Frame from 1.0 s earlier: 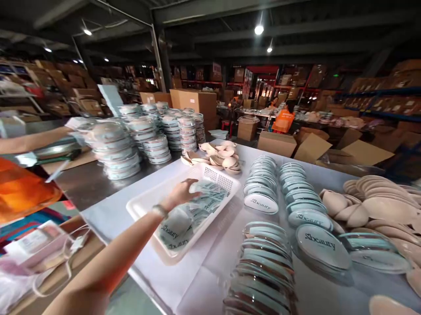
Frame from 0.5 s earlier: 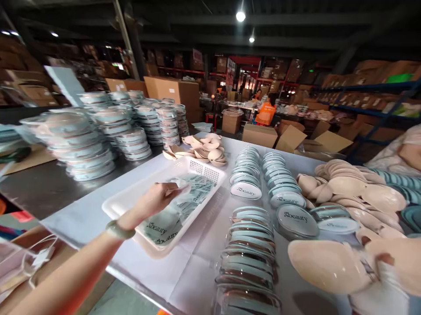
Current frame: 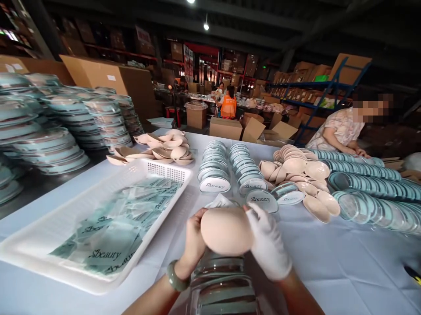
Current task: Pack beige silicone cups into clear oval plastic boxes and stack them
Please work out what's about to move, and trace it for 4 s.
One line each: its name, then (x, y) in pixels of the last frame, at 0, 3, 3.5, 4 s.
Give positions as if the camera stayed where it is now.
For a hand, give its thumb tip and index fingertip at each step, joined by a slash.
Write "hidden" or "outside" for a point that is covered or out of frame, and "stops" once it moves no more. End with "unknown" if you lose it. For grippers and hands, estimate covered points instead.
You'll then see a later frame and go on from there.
clear oval plastic box: hidden (215, 200) (226, 198) (228, 196)
stack of clear oval plastic boxes: (222, 287) (222, 287) (222, 287) (230, 256)
left hand: (217, 214)/(212, 217) (214, 187)/(211, 193) (221, 192)/(215, 199) (220, 196)/(219, 194)

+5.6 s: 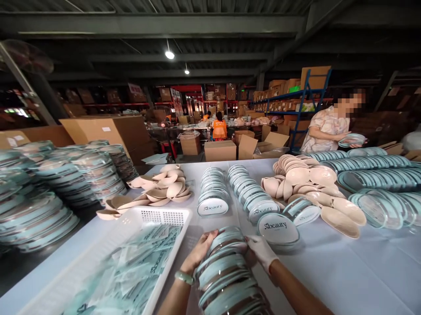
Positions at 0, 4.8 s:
stack of clear oval plastic boxes: (228, 276) outside
left hand: (217, 229)/(220, 233) (247, 304)/(249, 275)
right hand: (236, 237)/(238, 242) outside

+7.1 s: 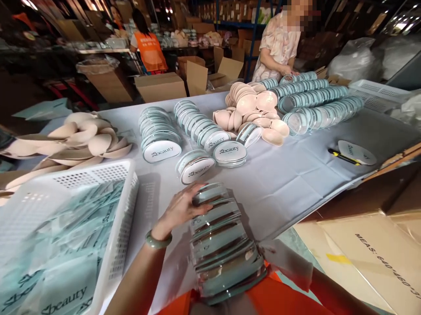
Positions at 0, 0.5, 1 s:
stack of clear oval plastic boxes: (222, 242) (224, 238) (216, 218)
left hand: (209, 205)/(208, 185) (225, 242)/(218, 191) (221, 269)/(210, 223)
right hand: (248, 247)/(245, 256) (251, 245)/(263, 255) unknown

